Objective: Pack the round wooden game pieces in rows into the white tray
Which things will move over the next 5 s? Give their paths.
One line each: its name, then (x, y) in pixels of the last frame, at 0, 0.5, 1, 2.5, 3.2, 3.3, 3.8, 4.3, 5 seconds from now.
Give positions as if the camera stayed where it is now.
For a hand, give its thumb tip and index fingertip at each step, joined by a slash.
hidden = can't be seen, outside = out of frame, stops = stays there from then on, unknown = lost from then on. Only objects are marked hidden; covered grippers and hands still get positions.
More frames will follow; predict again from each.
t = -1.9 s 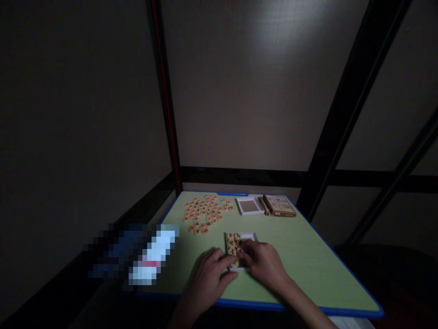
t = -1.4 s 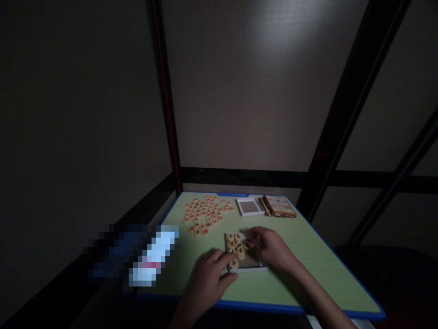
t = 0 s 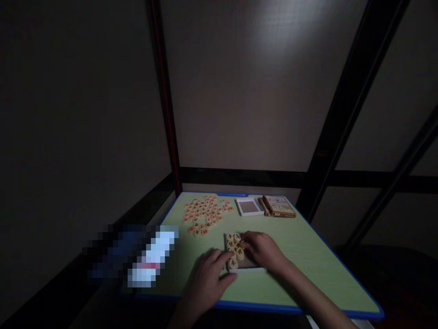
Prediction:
left hand: (231, 276)/(234, 257) (231, 275)/(234, 256) (231, 276)/(234, 256) (197, 213)/(200, 215) (191, 227)/(198, 225) (191, 226)/(199, 225) (190, 232)/(196, 229) (193, 236)/(200, 235) (218, 236)/(226, 233)
right hand: (243, 244)/(240, 243) (243, 241)/(244, 243) (238, 244)/(240, 243) (249, 225)/(246, 228) (247, 225)/(245, 229) (247, 225)/(245, 229) (247, 225)/(245, 229) (247, 225)/(245, 230) (246, 220)/(245, 223)

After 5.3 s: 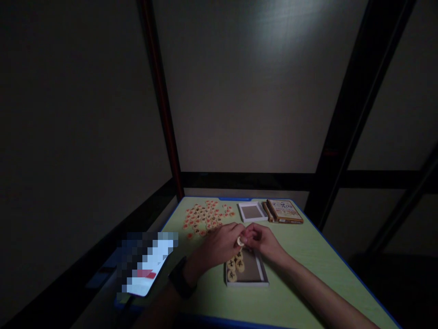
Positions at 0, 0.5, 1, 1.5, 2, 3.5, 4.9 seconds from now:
round wooden piece, black character: (241, 241) (249, 272) (244, 276) stops
round wooden piece, black character: hidden hidden hidden hidden hidden (233, 254) (244, 270)
left hand: (238, 244)/(243, 240) (230, 235)/(233, 240) (232, 240)/(232, 247) (222, 227)/(223, 232) (206, 230)/(210, 227) (232, 260)/(238, 240) (235, 247)/(221, 252)
right hand: (239, 239)/(245, 237) (258, 274)/(250, 278) (254, 273)/(246, 272) (252, 263)/(246, 261) (252, 228)/(253, 228) (233, 265)/(225, 248) (240, 278)/(240, 270)

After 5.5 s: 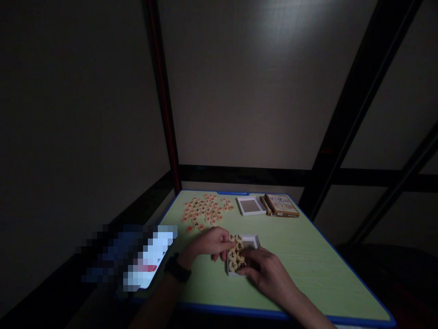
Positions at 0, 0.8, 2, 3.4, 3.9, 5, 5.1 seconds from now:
empty white box lid: (250, 206) (249, 206) (245, 204) (245, 223) stops
left hand: (236, 245)/(226, 251) (211, 216)/(209, 221) (213, 220)/(209, 211) (216, 220)/(216, 213) (220, 225)/(223, 222) (220, 225)/(218, 222) (221, 226)/(217, 223)
right hand: (238, 271)/(238, 259) (254, 215)/(250, 212) (245, 211)/(242, 210) (227, 217)/(223, 214) (225, 220)/(223, 218) (227, 214)/(222, 216) (228, 206)/(223, 207)

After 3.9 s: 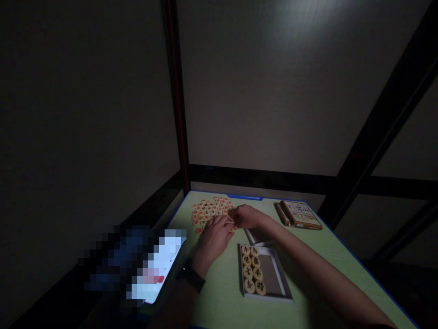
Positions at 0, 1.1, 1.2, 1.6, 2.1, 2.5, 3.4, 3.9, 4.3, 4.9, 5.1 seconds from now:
round wooden piece, red character: hidden hidden hidden hidden (230, 201) (227, 200) (242, 209) (256, 216) (253, 216) (250, 222) (249, 223)
left hand: (232, 232)/(235, 229) (232, 232)/(229, 228) (232, 233)/(229, 229) (233, 237)/(227, 231) (231, 236)/(228, 231) (231, 234)/(228, 231) (232, 230)/(232, 226) (251, 213)/(253, 218) (252, 216)/(249, 217) (246, 216)/(242, 212) (248, 221)/(243, 217)
right hand: (236, 226)/(234, 224) (239, 219)/(233, 221) (240, 211)/(234, 212) (234, 209)/(228, 209) (234, 204)/(230, 203) (231, 203)/(225, 204) (255, 223)/(248, 218) (255, 220)/(252, 216) (252, 219)/(248, 210) (252, 225)/(249, 223) (252, 227)/(247, 226)

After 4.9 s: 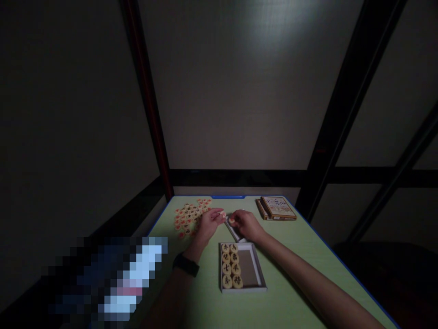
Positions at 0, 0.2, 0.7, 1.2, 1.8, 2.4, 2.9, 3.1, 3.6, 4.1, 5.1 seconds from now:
empty white box lid: (241, 229) (241, 229) (241, 229) (241, 229) (241, 229) (238, 227) (239, 217) (242, 209) stops
round wooden piece, red character: (232, 220) (231, 222) hidden hidden hidden hidden hidden hidden hidden (241, 233) (243, 232)
round wooden piece, red character: (223, 214) (224, 218) (226, 219) (225, 217) (224, 214) (218, 213) (220, 214) (222, 215) (236, 224) (236, 230) (238, 232)
left hand: (227, 215)/(223, 212) (229, 219)/(224, 217) (232, 219)/(225, 218) (229, 217)/(223, 216) (227, 213)/(223, 212) (223, 211)/(219, 209) (225, 212)/(220, 211) (227, 213)/(222, 212) (239, 225)/(236, 224) (241, 233)/(238, 230) (242, 237)/(242, 233)
right hand: (234, 224)/(231, 222) (235, 225)/(229, 225) (234, 224)/(229, 224) (234, 224)/(228, 221) (231, 222)/(225, 212) (233, 222)/(227, 218) (231, 211)/(230, 210) (236, 201)/(234, 198) (245, 230)/(241, 229) (242, 238)/(237, 234) (243, 237)/(240, 232)

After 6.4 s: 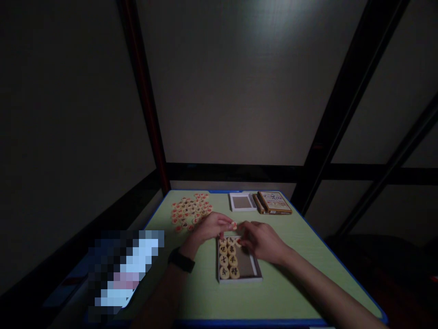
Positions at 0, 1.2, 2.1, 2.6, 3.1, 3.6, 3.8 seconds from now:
left hand: (238, 227)/(234, 227) (231, 236)/(236, 231) (180, 231)/(180, 225) (183, 227)/(186, 228) (182, 229)/(189, 224) (168, 218)/(175, 215) (168, 219)/(176, 215)
right hand: (244, 241)/(239, 232) (241, 245)/(232, 237) (252, 225)/(245, 223) (249, 231)/(242, 230) stops

